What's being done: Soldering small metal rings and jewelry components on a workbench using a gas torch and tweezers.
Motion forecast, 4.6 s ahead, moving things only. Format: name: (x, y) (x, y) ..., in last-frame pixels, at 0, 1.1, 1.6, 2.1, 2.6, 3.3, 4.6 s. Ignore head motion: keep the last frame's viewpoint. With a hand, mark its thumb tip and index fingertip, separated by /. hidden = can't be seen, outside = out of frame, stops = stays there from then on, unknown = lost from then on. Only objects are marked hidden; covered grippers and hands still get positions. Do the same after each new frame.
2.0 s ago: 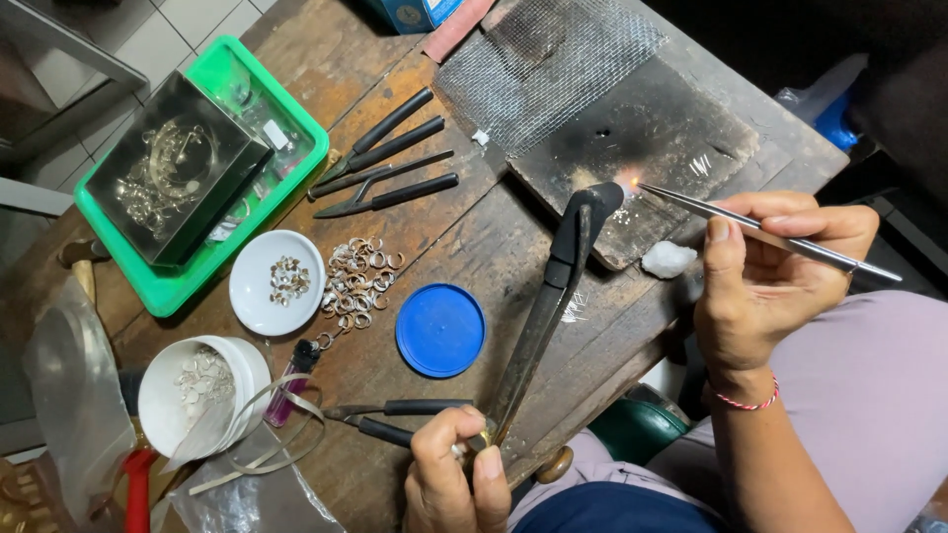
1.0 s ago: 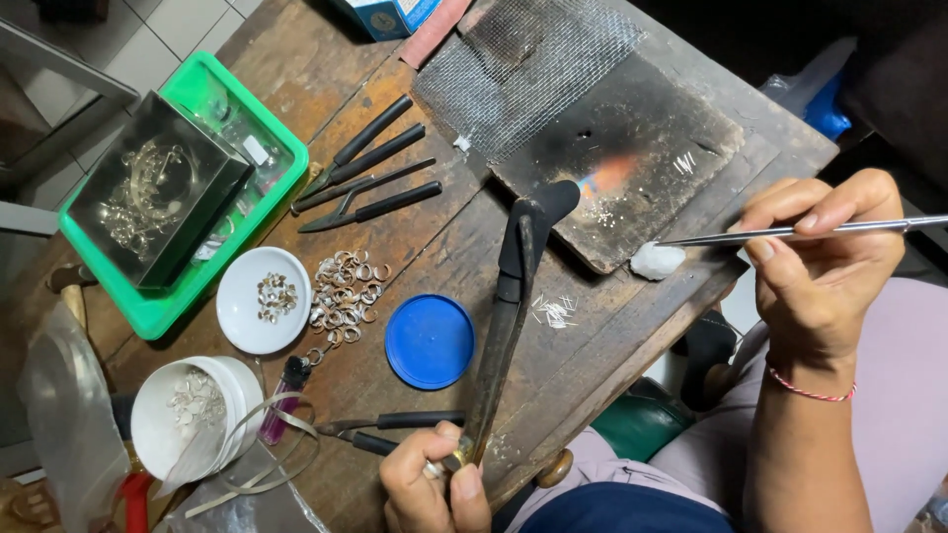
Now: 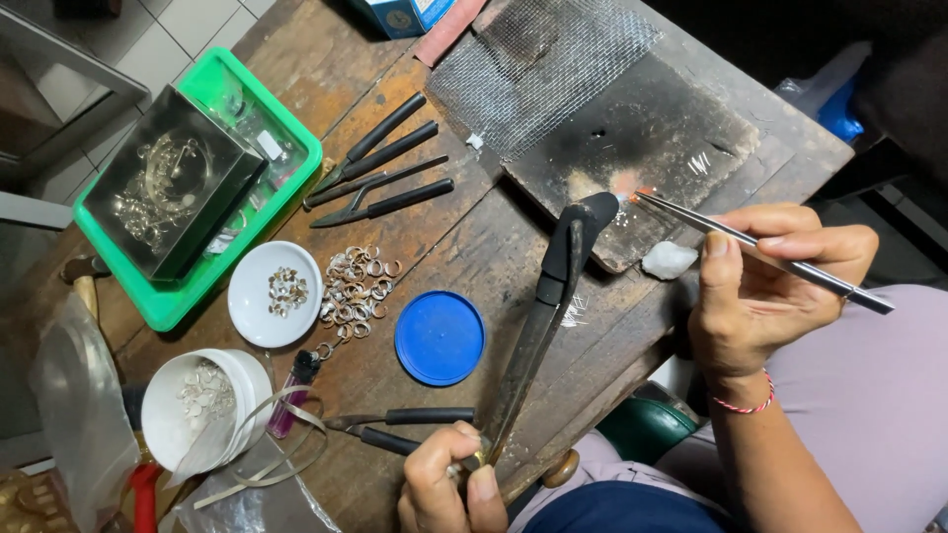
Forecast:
black gas torch: (539, 329) (534, 322) (542, 322) (475, 309) (489, 306) (508, 311) (512, 312)
long metal tweezers: (763, 252) (766, 249) (769, 249) (862, 206) (843, 207) (707, 337) (671, 332)
left hand: (476, 465)/(470, 444) (480, 465)/(466, 442) (485, 461)/(474, 438) (454, 475)/(428, 451) (459, 476)/(434, 447) (458, 484)/(444, 451) (463, 485)/(447, 449)
right hand: (725, 229)/(775, 248) (728, 225)/(777, 245) (733, 228)/(779, 247) (812, 183)/(821, 204) (798, 188)/(808, 205) (656, 321)/(712, 326) (622, 319)/(666, 316)

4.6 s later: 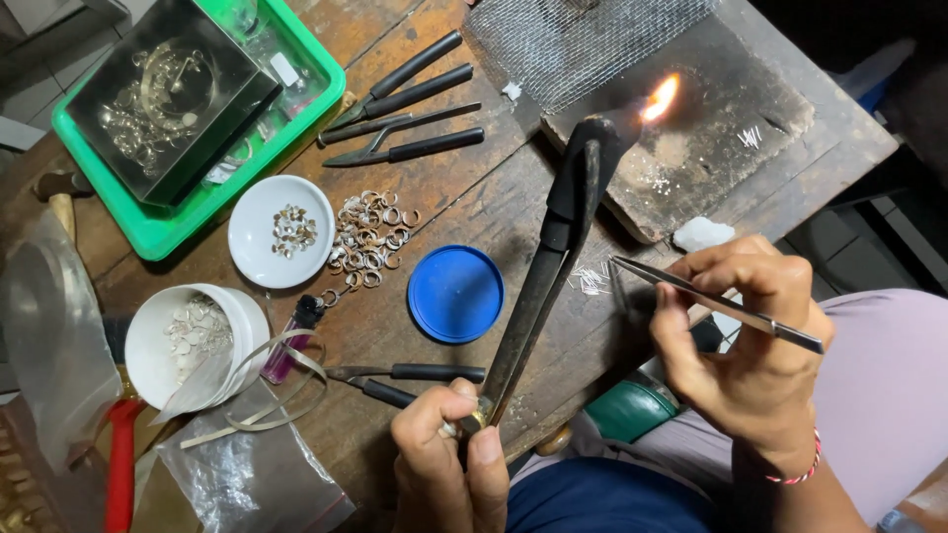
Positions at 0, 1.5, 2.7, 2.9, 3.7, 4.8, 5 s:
black gas torch: (548, 269) (553, 270) (551, 274) (562, 277) (570, 282) (538, 281) (524, 283)
long metal tweezers: (715, 302) (694, 297) (815, 217) (823, 215) (824, 216) (869, 225) (862, 234)
left hand: (485, 440)/(466, 404) (482, 444)/(468, 407) (487, 424)/(476, 397) (496, 426)/(481, 397) (504, 419)/(491, 399) (477, 429)/(457, 408) (462, 440)/(444, 415)
right hand: (661, 287)/(714, 285) (647, 292)/(686, 286) (772, 188)/(819, 218) (779, 190)/(835, 213) (780, 189)/(833, 214) (825, 223)/(894, 223) (820, 212)/(880, 234)

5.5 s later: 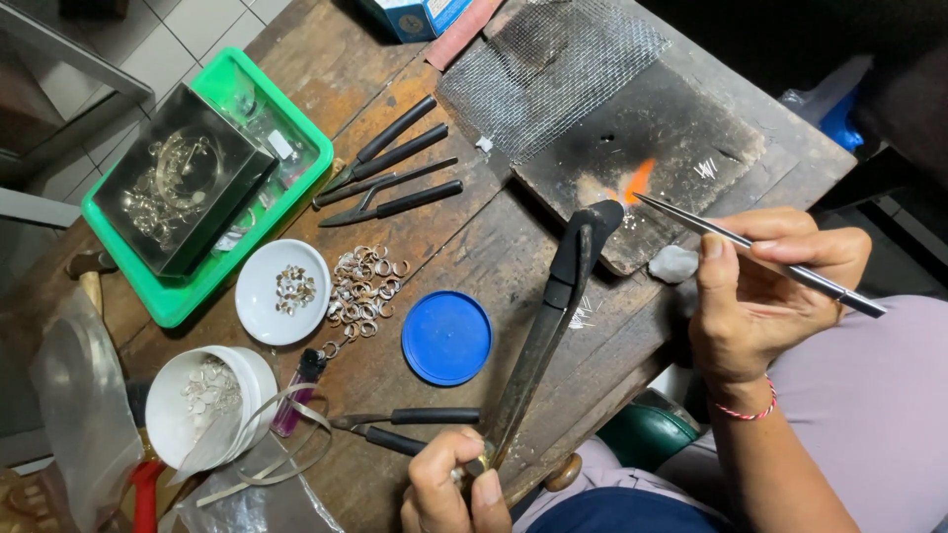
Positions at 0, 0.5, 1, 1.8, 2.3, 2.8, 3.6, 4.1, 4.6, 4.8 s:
black gas torch: (545, 329) (542, 327) (544, 323) (527, 315) (489, 314) (497, 308) (514, 319) (528, 317) stops
long metal tweezers: (758, 253) (755, 252) (757, 250) (760, 248) (886, 196) (865, 200) (705, 341) (676, 334) (648, 346) (646, 343)
left hand: (481, 471)/(475, 450) (479, 465)/(469, 445) (485, 463)/(475, 442) (481, 467)/(458, 443) (463, 475)/(430, 450) (465, 474)/(439, 446) (469, 483)/(451, 448) (474, 484)/(457, 448) stops
right hand: (720, 234)/(773, 252) (715, 231)/(768, 249) (716, 228)/(774, 247) (716, 227)/(774, 246) (824, 169)/(916, 189) (817, 176)/(874, 194) (671, 347)/(692, 341) (657, 351)/(655, 345) (635, 340)/(646, 360) (632, 339)/(637, 354)

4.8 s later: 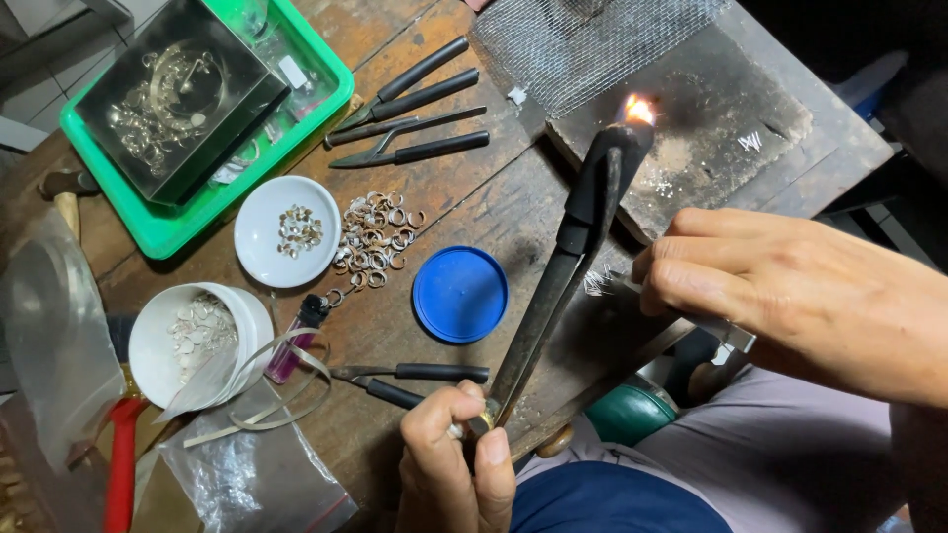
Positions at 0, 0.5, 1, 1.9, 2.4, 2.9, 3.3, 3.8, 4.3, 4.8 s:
black gas torch: (560, 277) (556, 277) (536, 276) (557, 283) (568, 288) (553, 284) (524, 287) (551, 294) stops
long metal tweezers: (684, 311) (680, 304) (840, 220) (822, 222) (827, 222) (856, 234) (853, 235) (820, 223) (807, 222) (811, 219)
left hand: (491, 440)/(474, 404) (488, 438)/(473, 403) (482, 432)/(457, 401) (496, 423)/(480, 397) (504, 420)/(487, 398) (495, 424)/(471, 398) (464, 438)/(444, 417) (479, 430)/(469, 412) stops
right hand: (674, 305)/(671, 323) (671, 296)/(685, 315) (796, 198)/(850, 217) (782, 199)/(834, 220) (782, 200)/(837, 218) (805, 232)/(860, 231) (803, 232)/(859, 231) (778, 198)/(829, 218) (763, 196)/(815, 218) (765, 196)/(817, 213)

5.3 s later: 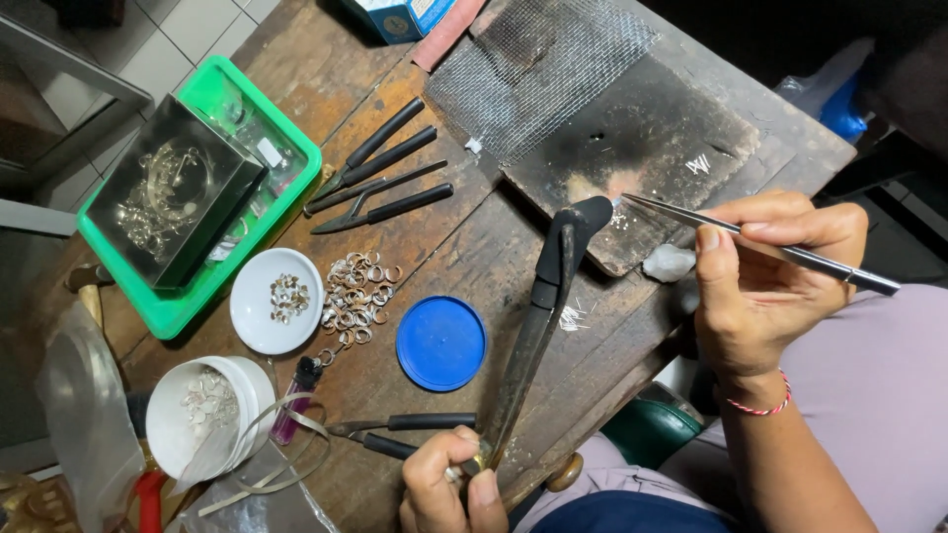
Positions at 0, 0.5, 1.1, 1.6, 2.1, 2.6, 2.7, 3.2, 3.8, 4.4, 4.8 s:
black gas torch: (536, 326) (527, 318) (523, 315) (535, 318) (535, 316) (512, 308) (467, 311) (460, 308) (489, 315) (498, 322) (499, 323)
long metal tweezers: (760, 241) (763, 237) (762, 235) (765, 236) (764, 233) (779, 232) (847, 227) (876, 160) (753, 317) (723, 336) (670, 345)
left hand: (478, 469)/(467, 447) (478, 469)/(457, 443) (476, 466)/(458, 445) (483, 464)/(470, 437) (482, 460)/(466, 438) (471, 463)/(452, 435) (453, 474)/(425, 445) (448, 472)/(420, 447) (452, 478)/(438, 449) (443, 490)/(437, 458) (452, 495)/(439, 455)
right hand: (713, 220)/(766, 235) (714, 216)/(770, 232) (717, 213)/(770, 231) (716, 213)/(771, 230) (716, 212)/(771, 228) (733, 212)/(785, 229) (788, 199)/(843, 221) (802, 151)/(875, 139) (689, 309)/(749, 308) (671, 324)/(718, 331) (622, 336)/(654, 329)

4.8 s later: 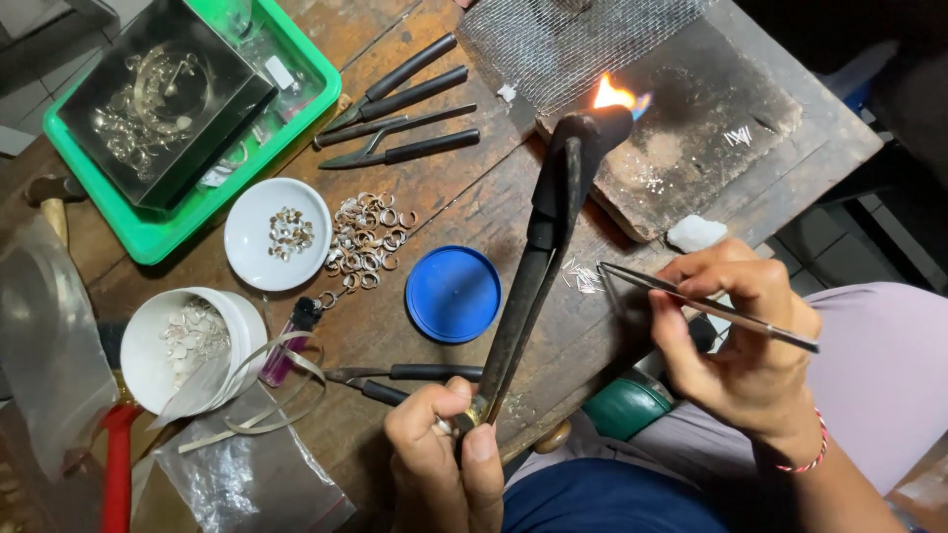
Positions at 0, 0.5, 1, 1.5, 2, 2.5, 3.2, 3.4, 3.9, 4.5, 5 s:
black gas torch: (535, 269) (540, 265) (545, 266) (551, 264) (543, 250) (543, 258) (539, 234) (559, 255) (543, 259) (564, 267) (534, 267)
long metal tweezers: (708, 305) (769, 287) (734, 302) (697, 269) (698, 280) (680, 252) (899, 193) (830, 211) (821, 212) (817, 208) (888, 205)
left hand: (477, 437)/(460, 400) (483, 435)/(457, 396) (483, 436)/(461, 396) (487, 436)/(465, 394) (491, 427)/(464, 381) (489, 434)/(465, 394) (492, 419)/(474, 380) (501, 429)/(474, 392) (479, 418)/(456, 385) (483, 428)/(470, 389) (472, 421)/(450, 392)
right hand: (656, 295)/(694, 287) (704, 279)/(757, 272) (701, 311)/(705, 295) (678, 274)/(672, 275) (682, 256)/(706, 292) (655, 267)/(667, 253) (837, 170)/(918, 193) (790, 192)/(846, 212) (776, 195)/(832, 213) (779, 189)/(823, 202) (850, 204)/(899, 202)

